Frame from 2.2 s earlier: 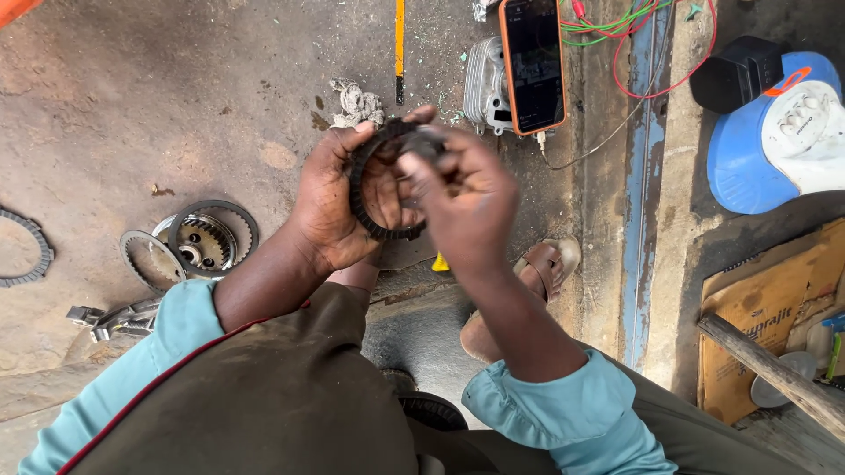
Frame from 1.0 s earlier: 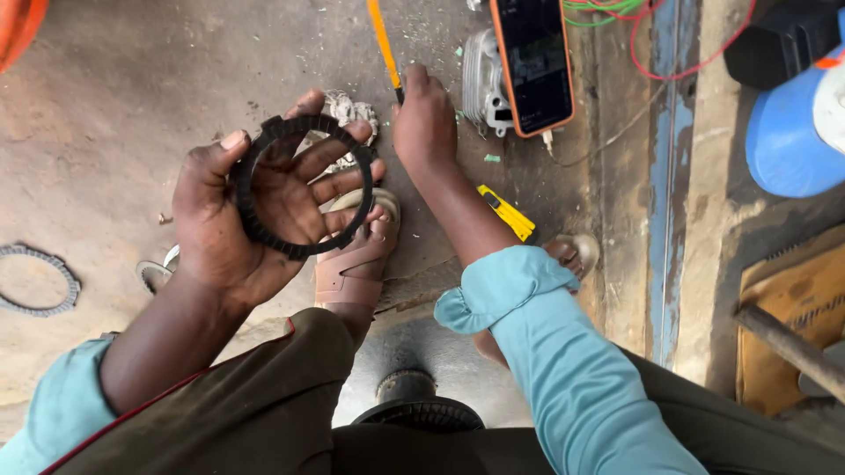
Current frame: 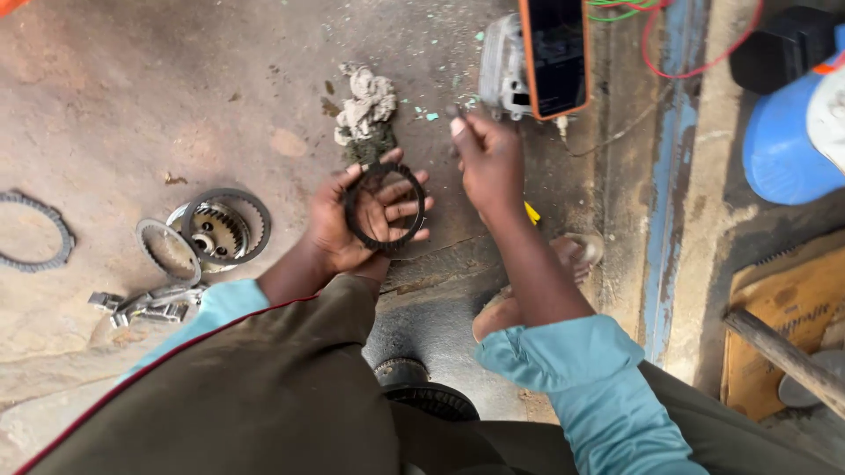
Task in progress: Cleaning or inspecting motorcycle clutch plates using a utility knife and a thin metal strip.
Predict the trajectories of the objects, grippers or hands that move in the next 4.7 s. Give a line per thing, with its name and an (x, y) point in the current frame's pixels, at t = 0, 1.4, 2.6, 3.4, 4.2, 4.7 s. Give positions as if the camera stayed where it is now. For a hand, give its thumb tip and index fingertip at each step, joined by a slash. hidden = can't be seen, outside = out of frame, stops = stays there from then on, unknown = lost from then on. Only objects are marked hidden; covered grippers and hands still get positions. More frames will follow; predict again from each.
black clutch friction plate: (385, 206) (397, 198) (397, 188) (400, 190) (391, 186) (385, 188)
orange hacksaw blade: (457, 121) (425, 205) (421, 265) hidden hidden (423, 312)
left hand: (356, 164)/(404, 151) (354, 158)/(420, 145) (370, 160)/(403, 132) (358, 177)/(390, 148) (343, 141)/(372, 139) (335, 139)/(367, 132)
right hand: (457, 125)/(450, 120) (412, 197)/(413, 175) (389, 243)/(385, 218) (388, 266)/(377, 229) (380, 255)/(369, 224) (374, 260)/(363, 228)

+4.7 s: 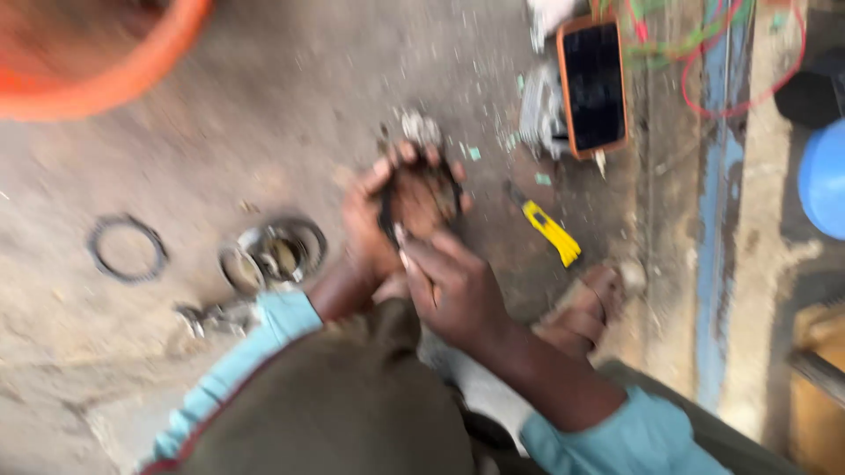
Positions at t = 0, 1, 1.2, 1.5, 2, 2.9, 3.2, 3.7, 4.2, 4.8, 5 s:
black clutch friction plate: (420, 201) (421, 201) (422, 206) (420, 193) (421, 202) (428, 217) (434, 223) (409, 184) hidden (731, 277) (794, 309)
orange hacksaw blade: (437, 293) hidden hidden hidden hidden (533, 253) (535, 268) (541, 277) (774, 89) outside outside
left hand: (377, 158)/(405, 152) (376, 163)/(405, 156) (376, 164)/(405, 157) (371, 167)/(399, 155) (377, 173)/(404, 163) (401, 164)/(437, 167) (410, 157)/(460, 164) (386, 117)/(435, 115) unknown
right hand: (410, 268)/(400, 237) (414, 265)/(403, 236) (413, 264)/(403, 239) (412, 261)/(401, 233) (406, 269)/(397, 240) (433, 251)/(404, 230) (425, 246)/(408, 224) (420, 241)/(409, 212) (754, 133)/(746, 57) outside outside

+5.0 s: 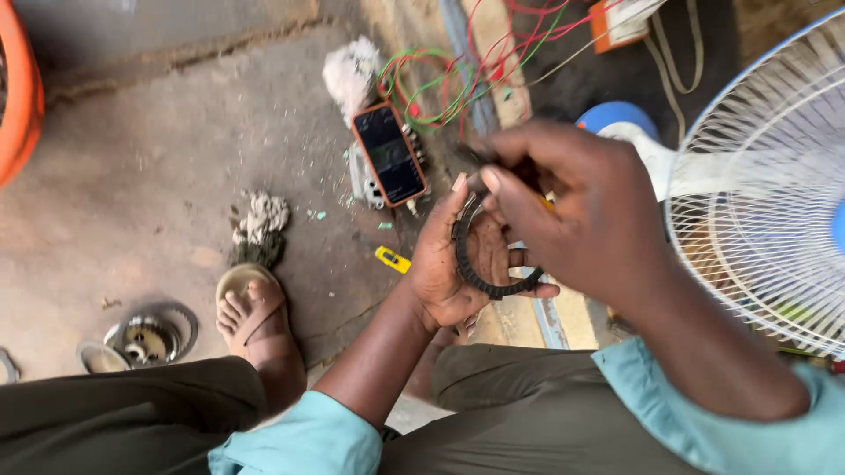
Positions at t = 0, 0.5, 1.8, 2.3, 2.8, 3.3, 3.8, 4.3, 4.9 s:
black clutch friction plate: (499, 240) (413, 176) (468, 167) (501, 214) (510, 215) (512, 208) (510, 202) (508, 200) (503, 199)
orange hacksaw blade: (544, 203) (461, 174) (564, 131) (580, 162) (620, 152) (630, 155) (637, 147) (634, 148) (600, 133)
left hand: (455, 176)/(538, 195) (366, 127)/(446, 108) (404, 109)/(499, 109) (457, 170)/(532, 174) (463, 174)/(539, 185) (475, 171)/(516, 193) (477, 161)/(523, 167) (470, 158)/(520, 169) (464, 160)/(515, 175)
right hand: (487, 180)/(475, 147) (429, 161)/(428, 152) (538, 145)/(546, 100) (540, 162)/(542, 148) (537, 169)/(556, 157) (518, 169)/(530, 154) (525, 164)/(540, 160) (515, 158)/(527, 147) (508, 160)/(535, 147)

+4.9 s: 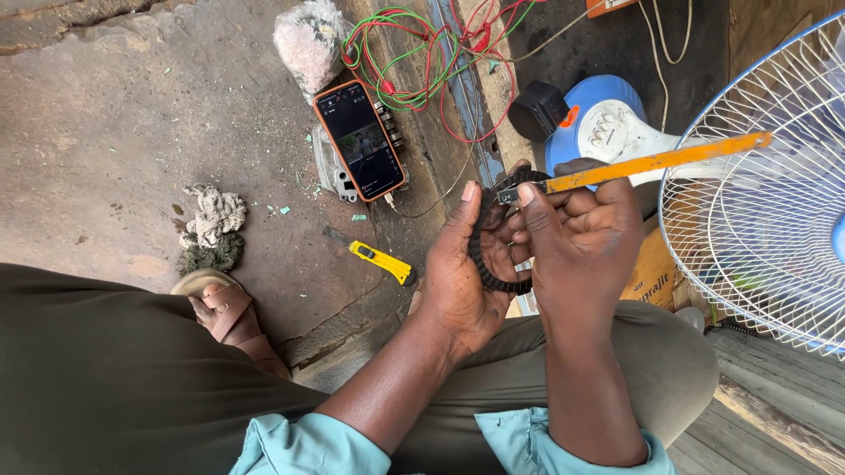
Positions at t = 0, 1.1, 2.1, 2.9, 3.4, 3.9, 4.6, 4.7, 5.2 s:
orange hacksaw blade: (636, 166) (612, 159) (602, 158) (659, 164) (639, 169) (654, 182) (677, 170) (662, 167) (655, 171)
left hand: (466, 186)/(526, 204) (462, 185)/(523, 172) (459, 182)/(511, 193) (477, 183)/(531, 178) (466, 186)/(521, 191) (464, 191)/(525, 182) (479, 188)/(539, 172) (470, 188)/(531, 181) (460, 193)/(519, 184)
right hand: (523, 191)/(555, 176) (507, 199)/(528, 183) (504, 191)/(525, 177) (547, 171)/(573, 161) (519, 186)/(541, 174) (518, 186)/(544, 171) (545, 167)/(575, 159) (525, 185)/(554, 167) (514, 194)/(541, 173)

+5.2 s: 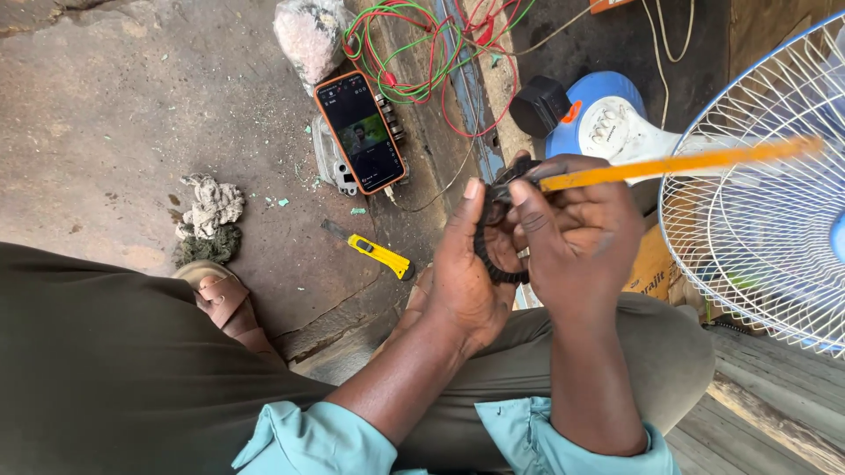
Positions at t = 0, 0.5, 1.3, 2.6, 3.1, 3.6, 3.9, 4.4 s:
orange hacksaw blade: (663, 166) (655, 154) (669, 161) (674, 167) (680, 167) (674, 167) (667, 146) (657, 149)
left hand: (466, 188)/(524, 179) (457, 188)/(509, 207) (464, 188)/(519, 195) (474, 175)/(530, 179) (476, 178)/(521, 193) (476, 179)/(521, 200) (472, 178)/(513, 211) (468, 174)/(506, 212)
right hand: (521, 188)/(549, 168) (516, 190)/(544, 169) (529, 174)/(555, 164) (520, 195)/(545, 174) (535, 182)/(563, 171) (536, 176)/(560, 163) (527, 178)/(545, 163) (527, 171)/(543, 161)

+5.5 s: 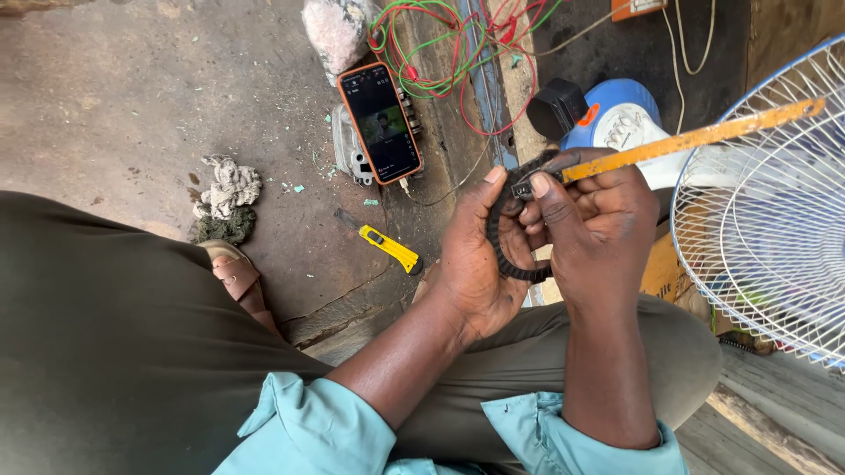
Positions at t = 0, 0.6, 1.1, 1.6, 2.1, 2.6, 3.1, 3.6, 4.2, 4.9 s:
black clutch friction plate: (528, 216) (528, 216) (551, 220) (552, 221) (548, 222) (547, 222) (544, 223) (547, 226) (553, 226) (561, 224)
orange hacksaw blade: (673, 144) (670, 141) (742, 201) (737, 192) (739, 192) (728, 188) (720, 179) (708, 173) (689, 169) (706, 179)
left hand: (492, 170)/(528, 204) (494, 169)/(528, 202) (502, 175)/(577, 161) (507, 181)/(578, 169) (509, 179)/(575, 176) (510, 178)/(576, 182) (508, 180)/(562, 201) (511, 178)/(578, 187) (518, 182)/(570, 202) (526, 186)/(581, 199)
right hand: (538, 178)/(555, 165) (539, 178)/(556, 164) (626, 165)/(638, 177) (612, 170)/(621, 165) (587, 171)/(597, 160) (583, 178)/(591, 165) (576, 182)/(586, 168) (582, 180)/(590, 164) (570, 194)/(580, 179) (588, 178)/(594, 170)

